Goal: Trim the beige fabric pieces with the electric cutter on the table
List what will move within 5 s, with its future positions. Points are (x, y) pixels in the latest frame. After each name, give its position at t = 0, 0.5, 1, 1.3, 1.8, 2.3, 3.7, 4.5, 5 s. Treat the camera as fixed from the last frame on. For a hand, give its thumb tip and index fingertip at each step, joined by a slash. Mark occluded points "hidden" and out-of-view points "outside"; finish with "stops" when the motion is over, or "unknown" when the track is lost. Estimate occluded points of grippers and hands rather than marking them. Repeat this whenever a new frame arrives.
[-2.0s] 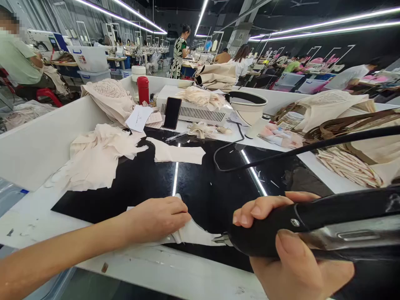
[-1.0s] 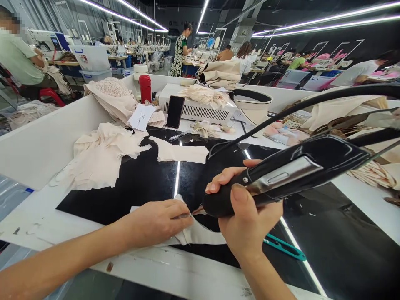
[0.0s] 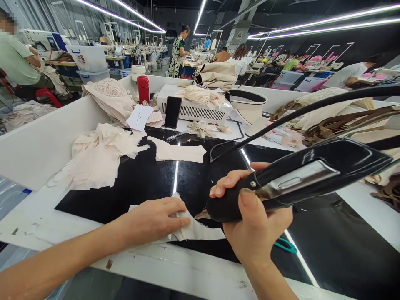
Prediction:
black electric cutter: (294, 179) (280, 181) (344, 208) (350, 215) (304, 194) (292, 191) (311, 145) stops
beige fabric piece: (177, 224) (175, 224) (165, 217) (166, 218) (167, 217) (167, 217) (183, 197) (181, 152) (180, 152)
left hand: (176, 219)/(186, 222) (176, 220)/(185, 222) (195, 228)/(200, 230) (195, 232)/(200, 232) (193, 235)/(201, 230) (193, 235)/(201, 232) (188, 163)/(192, 158) (168, 143)/(164, 142) (163, 148)/(162, 143)
right hand: (235, 180)/(251, 167) (233, 181)/(249, 169) (279, 204)/(293, 190) (287, 215)/(303, 195) (259, 197)/(270, 180) (246, 191)/(260, 179) (186, 190)/(185, 191) (197, 138)/(200, 139) (200, 142)/(199, 140)

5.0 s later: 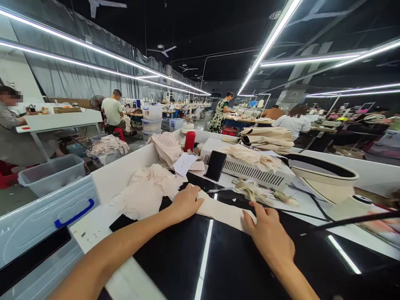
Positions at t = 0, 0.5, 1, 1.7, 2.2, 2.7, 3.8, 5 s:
beige fabric piece: hidden (150, 196) (171, 211) (191, 272) (197, 276) (203, 286) (201, 296) outside
left hand: (200, 200)/(200, 193) (156, 185)/(158, 185) (180, 195)/(170, 198) (220, 255)/(201, 257) (221, 244)/(206, 254) (232, 277)/(206, 275) outside outside
right hand: (246, 207)/(245, 203) (227, 217)/(224, 211) (203, 228)/(202, 220) (228, 249)/(219, 248) (211, 295)/outside (235, 274)/(217, 263) outside (316, 271)/(341, 253)

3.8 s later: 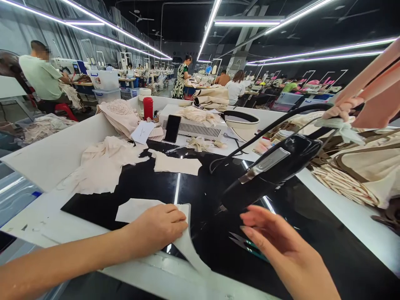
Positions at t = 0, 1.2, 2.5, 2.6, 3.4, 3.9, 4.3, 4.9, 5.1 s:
black electric cutter: (270, 172) (247, 172) (248, 170) (246, 171) (242, 172) (238, 173) (271, 182) (287, 196) (285, 196)
beige fabric piece: (164, 223) (155, 234) (153, 231) (153, 231) (153, 232) (152, 233) (151, 219) (149, 215) (149, 215)
left hand: (180, 227)/(182, 231) (202, 249)/(198, 237) (197, 243)/(196, 235) (197, 244)/(197, 235) (197, 246)/(196, 235) (196, 248)/(196, 235) (178, 210)/(181, 202) (196, 250)/(194, 240) (197, 250)/(195, 241)
right hand: (240, 223)/(244, 208) (221, 176)/(237, 163) (223, 177)/(236, 164) (220, 178)/(234, 165) (216, 178)/(230, 165) (213, 178)/(227, 166) (240, 185)/(254, 171) (245, 204)/(257, 184) (244, 203)/(255, 184)

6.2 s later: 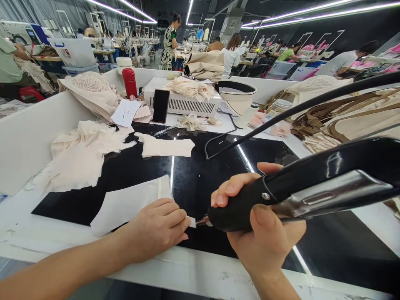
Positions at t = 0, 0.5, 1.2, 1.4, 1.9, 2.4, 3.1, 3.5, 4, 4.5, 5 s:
black electric cutter: (309, 188) (316, 192) (309, 197) (306, 195) (304, 197) (302, 196) (291, 180) (273, 169) (291, 177) (288, 178) (282, 183)
left hand: (190, 231)/(188, 222) (187, 229)/(189, 220) (179, 226)/(181, 219) (179, 227)/(181, 218) (178, 233)/(182, 221) (181, 232)/(183, 216) (183, 234)/(184, 217) (183, 234)/(185, 217) (183, 232)/(184, 217) (183, 233)/(184, 218) (184, 231)/(187, 216)
right hand: (248, 195)/(258, 168) (245, 201)/(257, 173) (252, 207)/(264, 175) (249, 203)/(261, 176) (250, 204)/(262, 177) (252, 203)/(263, 176) (244, 186)/(258, 161) (222, 180)/(239, 158) (240, 185)/(256, 164) (231, 184)/(250, 164) (227, 195)/(242, 167)

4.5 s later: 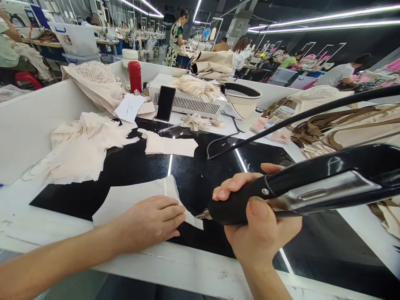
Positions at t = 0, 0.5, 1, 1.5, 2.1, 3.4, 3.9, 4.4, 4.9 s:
black electric cutter: (306, 185) (302, 191) (314, 201) (325, 186) (301, 182) (276, 179) (279, 178) (282, 182) (286, 189)
beige fabric piece: (144, 202) (144, 202) (143, 202) (166, 198) (166, 230) (159, 226) stops
left hand: (184, 231)/(185, 216) (185, 230)/(188, 215) (181, 231)/(183, 218) (168, 209)/(173, 203) (175, 210)/(179, 211) (173, 223)/(190, 206) stops
right hand: (245, 188)/(263, 168) (242, 198)/(256, 171) (262, 204)/(274, 177) (258, 186)/(275, 167) (255, 179)/(265, 170) (230, 179)/(241, 175) (236, 177)/(247, 171) (234, 181)/(248, 172) (237, 191)/(247, 177)

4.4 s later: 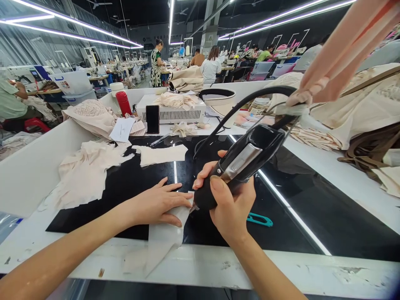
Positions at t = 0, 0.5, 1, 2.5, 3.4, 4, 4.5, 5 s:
black electric cutter: (238, 165) (239, 170) (238, 172) (230, 169) (229, 173) (244, 165) (246, 171) (260, 185)
beige fabric piece: (166, 233) (164, 234) (164, 234) (163, 234) (163, 234) (165, 216) (168, 215) (168, 219)
left hand: (180, 229)/(192, 212) (179, 230)/(192, 210) (178, 230)/(193, 209) (177, 226)/(184, 214) (175, 226)/(187, 210) (158, 218)/(175, 220) (169, 198)/(183, 198) (170, 199)/(179, 200)
right hand: (204, 173)/(216, 164) (204, 179)/(215, 168) (203, 182)/(214, 171) (198, 177)/(208, 165) (198, 185)/(208, 170) (209, 175)/(220, 157) (209, 183)/(220, 162) (226, 193)/(233, 169)

